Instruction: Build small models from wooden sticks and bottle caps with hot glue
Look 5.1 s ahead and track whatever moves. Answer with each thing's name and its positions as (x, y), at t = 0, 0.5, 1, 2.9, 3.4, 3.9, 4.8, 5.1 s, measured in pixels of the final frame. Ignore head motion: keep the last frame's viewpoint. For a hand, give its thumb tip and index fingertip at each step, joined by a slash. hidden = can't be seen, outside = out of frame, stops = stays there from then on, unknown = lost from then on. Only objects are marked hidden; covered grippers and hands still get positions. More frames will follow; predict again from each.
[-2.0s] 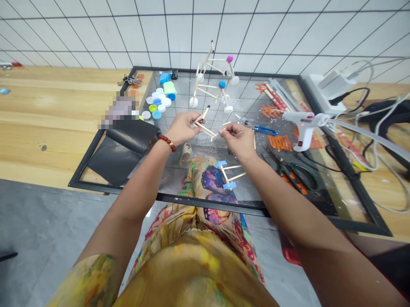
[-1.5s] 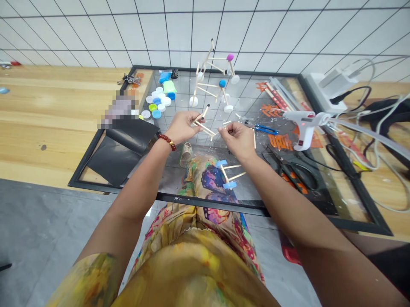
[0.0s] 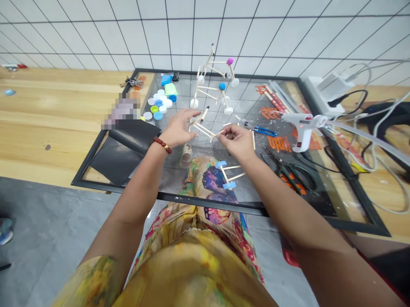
left hand: (196, 135)/(203, 116) (197, 131)/(202, 108) (199, 121)/(199, 94) (326, 161)/(331, 125) (343, 126)/(320, 121) unknown

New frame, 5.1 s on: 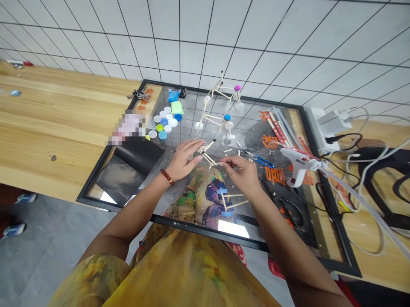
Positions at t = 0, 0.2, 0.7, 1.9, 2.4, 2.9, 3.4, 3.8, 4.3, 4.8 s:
left hand: (202, 157)/(206, 143) (203, 157)/(207, 143) (203, 159)/(207, 143) (205, 162)/(206, 142) (201, 161)/(206, 142) (199, 161)/(203, 138) (194, 160)/(199, 137) (195, 159)/(200, 137) (196, 162)/(204, 144) (196, 161)/(204, 144)
right hand: (221, 162)/(218, 163) (220, 162)/(217, 163) (219, 160)/(216, 162) (219, 161)/(216, 161) (218, 161)/(215, 161) (224, 163)/(221, 154) (229, 160)/(227, 155) (225, 162)/(220, 159) (224, 165)/(216, 162) (225, 165)/(216, 162)

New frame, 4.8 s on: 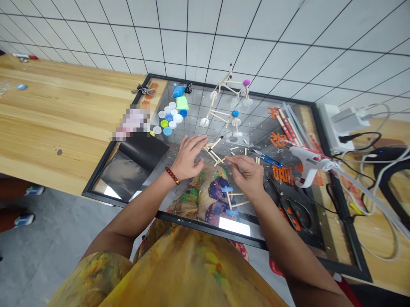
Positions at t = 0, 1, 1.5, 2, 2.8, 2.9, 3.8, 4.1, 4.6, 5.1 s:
left hand: (201, 159)/(210, 141) (194, 151)/(196, 127) (199, 159)/(206, 143) (206, 162)/(207, 154) (220, 164)/(220, 166) (282, 194)/(273, 188) (270, 221)/(271, 221) (228, 191)/(237, 188) (224, 197)/(238, 190) (224, 190)/(233, 191)
right hand: (231, 163)/(222, 160) (245, 157)/(244, 149) (247, 154)/(247, 150) (247, 154)/(245, 151) outside outside (358, 181)/(343, 180) (298, 191)/(298, 188) (260, 200)/(255, 190) (253, 211)/(248, 199)

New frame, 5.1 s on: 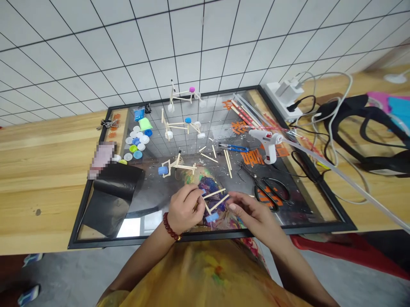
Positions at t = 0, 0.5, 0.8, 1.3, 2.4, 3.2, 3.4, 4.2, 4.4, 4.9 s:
stick axle frame with two blue cap wheels: (213, 203) (215, 194) (212, 192) (204, 191) (208, 165) (209, 181) (207, 183) (208, 170) (211, 174) (204, 182)
left hand: (198, 196)/(205, 194) (201, 203)/(206, 193) (205, 206)/(205, 193) (204, 194)/(205, 194) (184, 171)/(180, 142) (156, 168)/(141, 152) (160, 167)/(151, 153) (184, 168)/(183, 169) (183, 167)/(184, 161) (182, 170)/(182, 163)
right hand: (232, 205)/(228, 194) (218, 197)/(211, 197) (217, 188)/(210, 188) (203, 201)/(197, 180) (205, 167)/(203, 168) (203, 188)/(203, 175) (208, 188)/(204, 178) (206, 175)/(206, 169) (210, 178)/(209, 173) (194, 175)/(193, 166)

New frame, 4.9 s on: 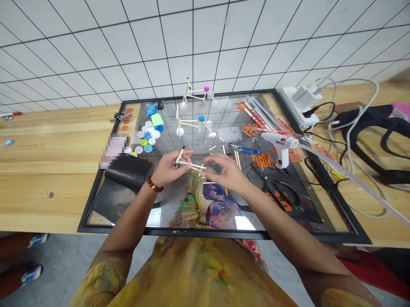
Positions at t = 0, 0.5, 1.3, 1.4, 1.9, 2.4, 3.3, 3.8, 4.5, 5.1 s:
stick bike frame with one blue cap wheel: (186, 163) (187, 163) (186, 163) (187, 163) (189, 163) (188, 163) (187, 163) (187, 164) (184, 160) (177, 151)
left hand: (192, 165)/(193, 159) (194, 165)/(195, 156) (192, 164)/(193, 157) (192, 165)/(194, 162) (191, 166)/(192, 163) (193, 168)/(193, 159) (185, 173)/(174, 140) (187, 176)/(185, 149) (183, 170)/(179, 149) (180, 163)/(166, 141)
right hand: (203, 172)/(203, 163) (201, 171)/(201, 169) (213, 172)/(211, 163) (217, 172)/(215, 164) (216, 175)/(212, 166) (212, 174)/(210, 166) (259, 171)/(257, 171) (248, 174)/(247, 176) (240, 171)/(244, 175) (240, 170)/(243, 172)

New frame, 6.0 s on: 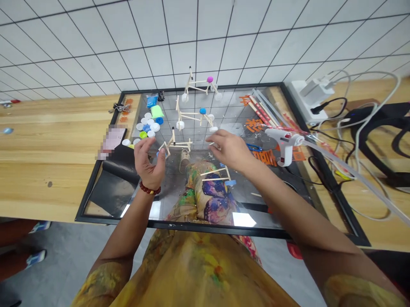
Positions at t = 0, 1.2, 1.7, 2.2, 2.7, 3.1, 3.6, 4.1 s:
short wooden stick piece: (211, 144) (200, 143) (195, 140) (196, 143) (196, 154) (195, 159) stops
left hand: (163, 151)/(157, 140) (177, 154)/(161, 133) unknown
right hand: (211, 147)/(206, 143) (200, 145)/(196, 137) (191, 143)/(189, 144) (193, 144)/(191, 144) (194, 156)/(195, 158) (194, 161)/(195, 160) stops

